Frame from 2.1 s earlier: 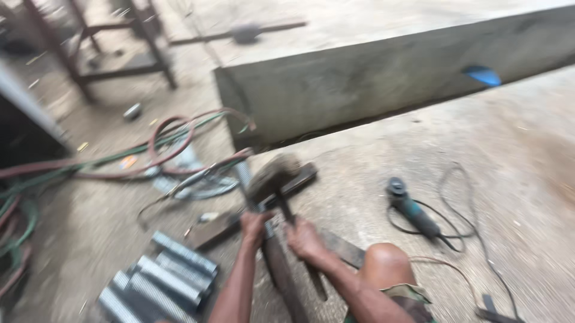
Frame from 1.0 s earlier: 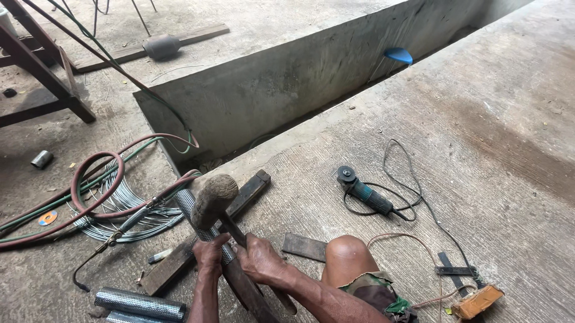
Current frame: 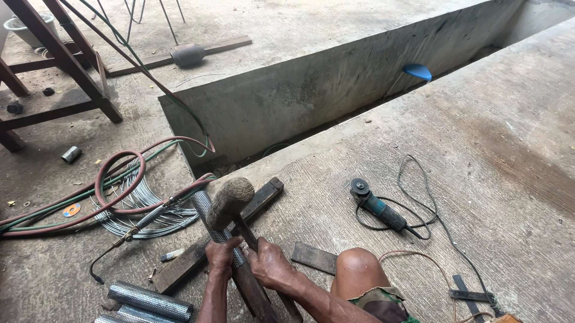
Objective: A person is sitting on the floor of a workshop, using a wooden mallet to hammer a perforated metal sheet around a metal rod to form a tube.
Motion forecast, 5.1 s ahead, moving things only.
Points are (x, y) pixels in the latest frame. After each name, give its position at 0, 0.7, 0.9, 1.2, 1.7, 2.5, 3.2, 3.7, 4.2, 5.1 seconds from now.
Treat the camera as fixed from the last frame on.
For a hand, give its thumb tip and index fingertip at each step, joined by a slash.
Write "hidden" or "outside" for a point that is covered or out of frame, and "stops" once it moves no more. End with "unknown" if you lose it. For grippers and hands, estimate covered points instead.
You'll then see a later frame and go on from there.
wooden mallet: (238, 218) (239, 219) (244, 218) (244, 216) (243, 213) (235, 180) (232, 217) (238, 224) (236, 198) (228, 159)
left hand: (243, 245)/(232, 245) (243, 244)/(232, 243) (244, 241)/(235, 240) (212, 230)/(217, 230) (204, 235)/(225, 233) (204, 232)/(228, 235) (236, 255)/(233, 243) (235, 256)/(232, 243) (241, 255)/(236, 245) (239, 259)/(239, 248)
right hand: (247, 254)/(257, 256) (248, 254)/(258, 257) (250, 254)/(259, 258) (256, 252)/(259, 256) (253, 246)/(256, 247) (236, 217)/(238, 223) (242, 260)/(253, 260) (248, 265)/(256, 266) (239, 236)/(247, 240) (233, 203)/(242, 209)

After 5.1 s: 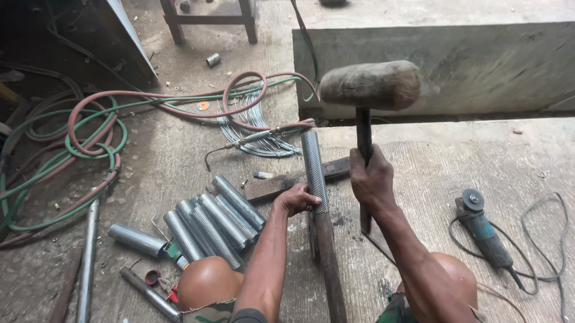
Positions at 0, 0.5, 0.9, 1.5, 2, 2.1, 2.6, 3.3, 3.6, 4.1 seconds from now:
wooden mallet: (365, 109) (373, 140) (384, 160) (373, 148) (364, 156) (380, 150) (344, 149) (372, 148) (405, 160) (403, 161)
perforated metal tube: (314, 171) (313, 157) (311, 152) (312, 155) (312, 158) (312, 161) (312, 160) (312, 162) (307, 137) (275, 83)
left hand: (323, 206)/(325, 197) (330, 183)/(319, 182) (329, 190)/(324, 182) (322, 189)/(318, 182) (327, 197)/(321, 192) (325, 197)/(321, 190) (326, 196)/(322, 190) (324, 178)/(318, 180) (323, 134)/(313, 138) (279, 90)/(286, 81)
right hand: (351, 155)/(355, 164) (371, 177)/(369, 188) (380, 193)/(374, 207) (363, 183)/(359, 193) (362, 187)/(359, 200) (374, 183)/(367, 196) (344, 187)/(346, 193) (367, 177)/(359, 191) (394, 178)/(381, 189) (394, 180)/(383, 191)

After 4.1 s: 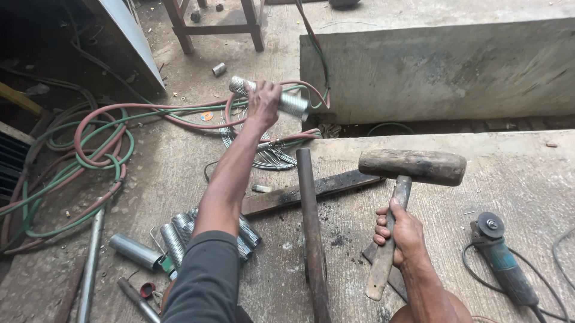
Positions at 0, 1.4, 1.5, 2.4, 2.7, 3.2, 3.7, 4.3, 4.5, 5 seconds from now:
wooden mallet: (404, 184) (378, 176) (372, 172) (336, 184) (381, 192) (345, 168) (328, 143) (357, 135) (330, 155) (352, 135)
perforated metal tube: (269, 98) (307, 192) stops
left hand: (273, 105)/(280, 96) (323, 230)/(310, 218) (320, 232)/(308, 218) (324, 230)/(312, 219) (327, 228)/(315, 218) (324, 230)/(305, 215) (323, 230)/(308, 216) (324, 227)/(313, 213) (326, 225)/(316, 213) (323, 225)/(312, 210)
right hand: (393, 204)/(381, 216) (363, 212)/(364, 221) (360, 213)/(364, 210) (336, 223)/(342, 226) (362, 227)/(361, 231) (340, 214)/(339, 219) (331, 181)/(333, 189) (347, 177)/(345, 190) (323, 200)/(334, 199) (332, 173)/(338, 183)

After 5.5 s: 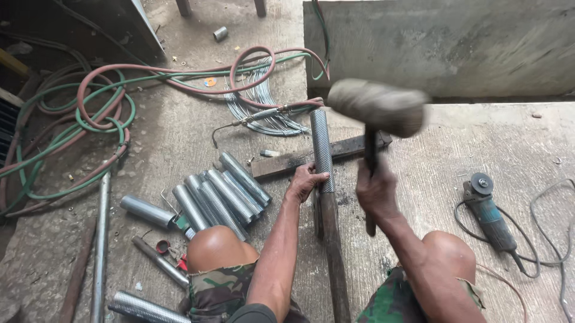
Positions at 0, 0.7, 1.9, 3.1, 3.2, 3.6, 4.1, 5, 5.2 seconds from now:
wooden mallet: (373, 128) (351, 142) (365, 186) (421, 185) (365, 189) (451, 199) (440, 159) (363, 141) (386, 127)
left hand: (332, 180)/(326, 171) (337, 188)/(318, 171) (319, 151)/(314, 154) (312, 139)/(327, 160) (314, 139)/(309, 154) (311, 142)/(332, 157) (312, 151)/(334, 165) (311, 154)/(325, 171) (346, 164)/(322, 164)
right hand: (363, 165)/(364, 169) (345, 179)/(354, 185) (364, 222)/(361, 232) (385, 215)/(378, 217) (356, 224)/(369, 215) (396, 220)/(393, 220) (389, 192)/(391, 194) (357, 183)/(357, 188) (368, 162)/(367, 172)

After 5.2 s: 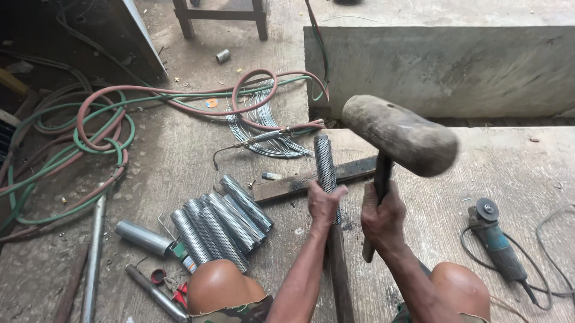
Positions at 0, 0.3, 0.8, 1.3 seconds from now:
wooden mallet: (390, 153) (370, 135) (368, 124) (373, 119)
left hand: (349, 186)/(324, 185) (342, 203)/(324, 192) (342, 200)/(334, 194) (343, 196)/(334, 192)
right hand: (373, 187)/(371, 197) (365, 172)/(363, 183) (364, 157)/(361, 169) (367, 154)/(364, 166)

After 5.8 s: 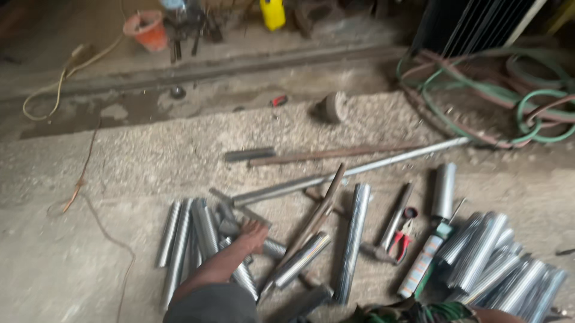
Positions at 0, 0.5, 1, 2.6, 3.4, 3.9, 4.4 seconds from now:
perforated metal tube: (255, 240) (306, 146) outside outside outside outside outside
left hand: (266, 246)/(264, 238) (332, 179)/(308, 156) outside outside outside outside outside

